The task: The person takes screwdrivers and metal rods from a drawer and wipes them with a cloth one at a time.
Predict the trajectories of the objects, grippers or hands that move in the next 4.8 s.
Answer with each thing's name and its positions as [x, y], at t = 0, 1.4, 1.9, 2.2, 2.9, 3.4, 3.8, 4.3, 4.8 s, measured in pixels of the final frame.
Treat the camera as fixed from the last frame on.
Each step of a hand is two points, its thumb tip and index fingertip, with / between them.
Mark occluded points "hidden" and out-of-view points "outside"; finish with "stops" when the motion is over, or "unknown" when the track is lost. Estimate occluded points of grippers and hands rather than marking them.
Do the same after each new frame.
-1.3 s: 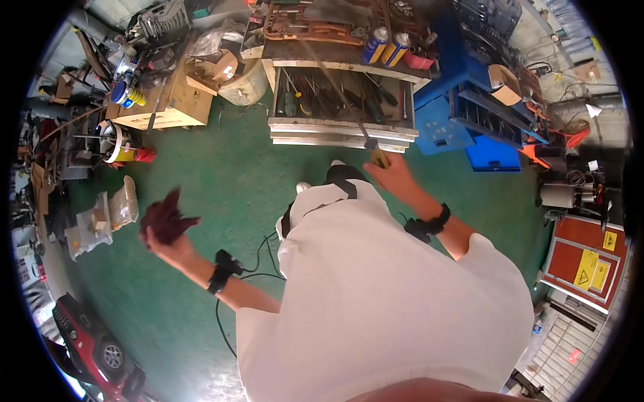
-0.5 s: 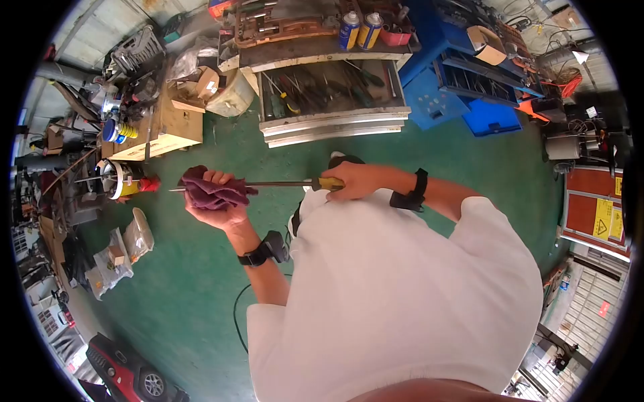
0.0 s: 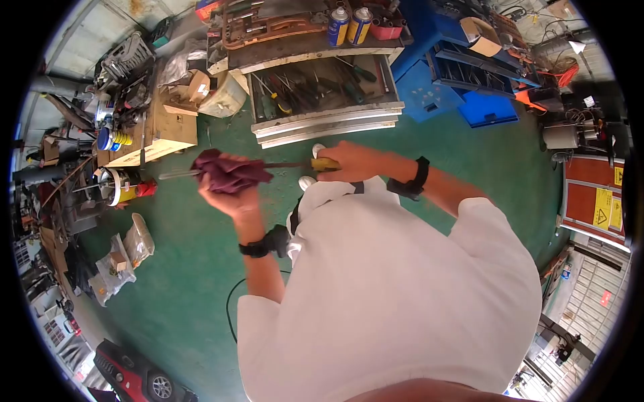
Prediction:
maroon cloth: [231, 173] [247, 107] [265, 87] [261, 101] [250, 105] [267, 84] [296, 93] [339, 82] [285, 70]
long screwdriver with yellow handle: [264, 166] [398, 104] [384, 87] [380, 80] stops
long screwdriver with dark handle: hidden hidden hidden hidden hidden [339, 83] [364, 107] [336, 87] [290, 95]
left hand: [204, 179]/[213, 155] [234, 98]/[241, 95] [272, 97]/[263, 77] [269, 112]/[261, 92] [260, 110]/[247, 94] [276, 95]/[267, 72] [299, 87]/[296, 82] [337, 87]/[349, 72] [278, 57]/[292, 56]
right hand: [322, 177]/[327, 166] [405, 124]/[410, 130] [382, 105]/[391, 108] [376, 96]/[387, 92] [344, 92]/[354, 84] [355, 91]/[360, 85] [379, 128]/[387, 132] [338, 106]/[342, 103] [284, 137]/[292, 149]

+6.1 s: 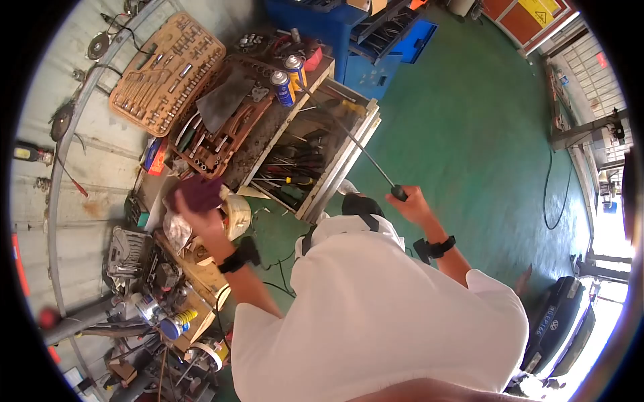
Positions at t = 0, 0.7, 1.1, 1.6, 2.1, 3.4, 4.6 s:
maroon cloth: [198, 194] [313, 171] [235, 182] [289, 162] [389, 191] [474, 275] [441, 194]
long screwdriver with dark handle: [360, 147] [303, 165] [292, 185] [325, 179] [406, 224] [476, 246] [433, 245]
left hand: [178, 193]/[188, 179] [307, 163]/[303, 151] [206, 172]/[213, 162] [261, 152]/[275, 140] [383, 171]/[385, 164] [484, 260]/[484, 258] [451, 165]/[449, 179]
right hand: [388, 196]/[398, 201] [345, 195]/[351, 186] [360, 202]/[367, 193] [378, 213]/[385, 202] [426, 270]/[431, 271] [434, 298]/[431, 302] [422, 313]/[422, 314]

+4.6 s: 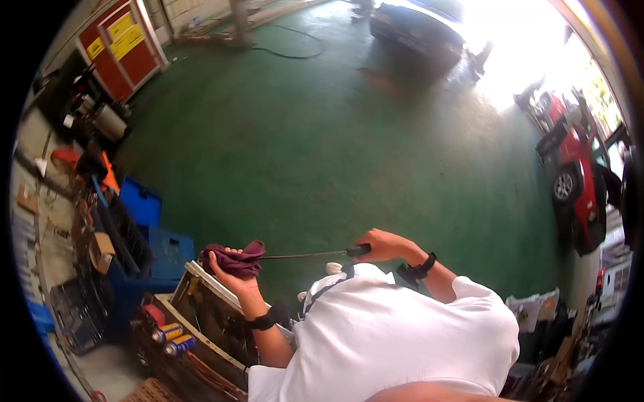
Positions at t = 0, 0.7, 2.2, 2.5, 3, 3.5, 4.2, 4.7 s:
maroon cloth: [234, 259] [317, 194] [330, 174] [278, 180] [215, 249] [194, 314] [187, 359] [195, 358]
long screwdriver with dark handle: [287, 256] [346, 230] [352, 192] [327, 204] [253, 246] [162, 293] [182, 364] [192, 352]
left hand: [208, 253]/[221, 251] [294, 174]/[312, 178] [308, 154]/[321, 149] [254, 164]/[271, 158] [185, 251]/[196, 218] [210, 319]/[187, 306] [201, 355]/[181, 355] [196, 347]/[187, 358]
right hand: [355, 260]/[361, 254] [390, 279]/[393, 284] [393, 232]/[405, 232] [384, 237]/[396, 234] [314, 266]/[326, 265] [210, 296]/[224, 313] [182, 338]/[194, 329] [189, 341]/[195, 345]

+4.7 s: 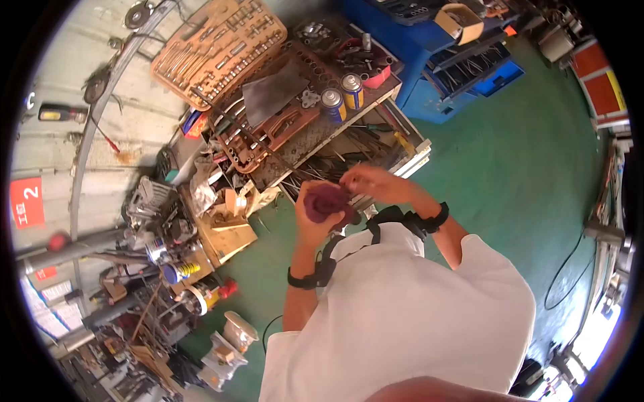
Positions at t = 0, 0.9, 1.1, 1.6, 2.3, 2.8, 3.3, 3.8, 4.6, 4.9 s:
maroon cloth: [328, 203] [343, 253] [341, 267] [313, 266] [348, 279] [357, 288] [367, 265] [362, 270] [362, 249] [358, 245]
long screwdriver with dark handle: [334, 178] [367, 169] [333, 181] [297, 198] [314, 205] [296, 225] [297, 204] [326, 178] [376, 142] hidden
left hand: [344, 213]/[329, 189] [343, 259]/[339, 239] [343, 279]/[342, 258] [322, 265]/[295, 254] [353, 299]/[333, 241] [373, 294]/[329, 268] [386, 263]/[339, 263] [378, 265]/[364, 264] [371, 243]/[352, 250] [369, 238]/[348, 244]
right hand: [352, 186]/[343, 183] [340, 178]/[347, 198] [310, 210]/[324, 223] [267, 230]/[285, 242] [332, 254]/[323, 252] [343, 260]/[340, 256] [329, 248]/[339, 238] [331, 219]/[343, 210] [381, 133]/[383, 127] [408, 154]/[409, 149]

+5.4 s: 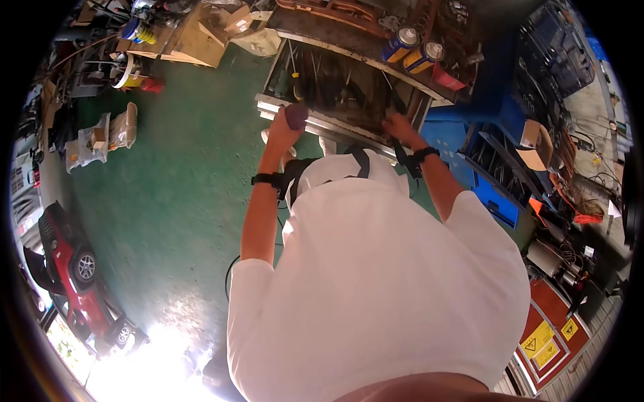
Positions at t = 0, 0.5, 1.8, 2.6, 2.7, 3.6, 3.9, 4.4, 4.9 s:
maroon cloth: [296, 116] [301, 131] [346, 131] [330, 129] [330, 127] [363, 135] [356, 135] [344, 126] [269, 96]
left hand: [304, 126]/[289, 110] [312, 143]/[300, 127] [342, 143]/[346, 119] [326, 140]/[334, 117] [327, 140]/[333, 116] [359, 146]/[366, 125] [351, 146]/[361, 124] [337, 137]/[343, 116] [281, 99]/[260, 91]
right hand: [382, 124]/[385, 125] [353, 89]/[357, 94] [356, 115]/[361, 118] [344, 98]/[346, 105] [347, 101]/[350, 107] [356, 110]/[366, 114] [363, 120]/[371, 122] [372, 112]/[382, 107] [311, 97]/[313, 91]

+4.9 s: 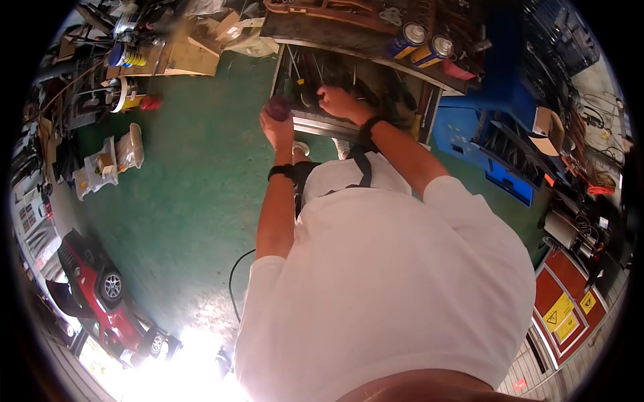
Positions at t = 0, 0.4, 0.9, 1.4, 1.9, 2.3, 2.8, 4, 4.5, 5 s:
maroon cloth: [278, 109] [257, 124] [271, 119] [313, 106] [251, 107] [283, 117] [234, 141] [229, 210] [256, 186] [255, 178]
black and yellow screwdriver: [300, 81] [301, 82] [326, 91] [328, 89] [339, 134] [327, 125] [321, 134] [279, 198] [292, 175] [288, 174]
left hand: [291, 111]/[267, 105] [269, 127]/[249, 123] [276, 118]/[269, 105] [321, 107]/[318, 86] [219, 115]/[222, 77] [244, 142]/[244, 91] [205, 146]/[212, 123] [201, 234]/[202, 203] [234, 201]/[229, 158] [231, 189]/[230, 155]
right hand: [320, 104]/[321, 97] [301, 100]/[312, 81] [331, 103]/[337, 96] [334, 110]/[330, 94] [356, 159]/[356, 154] [345, 151]/[344, 147] [348, 156]/[340, 137] [319, 212]/[309, 197] [330, 197]/[313, 169] [323, 193]/[313, 168]

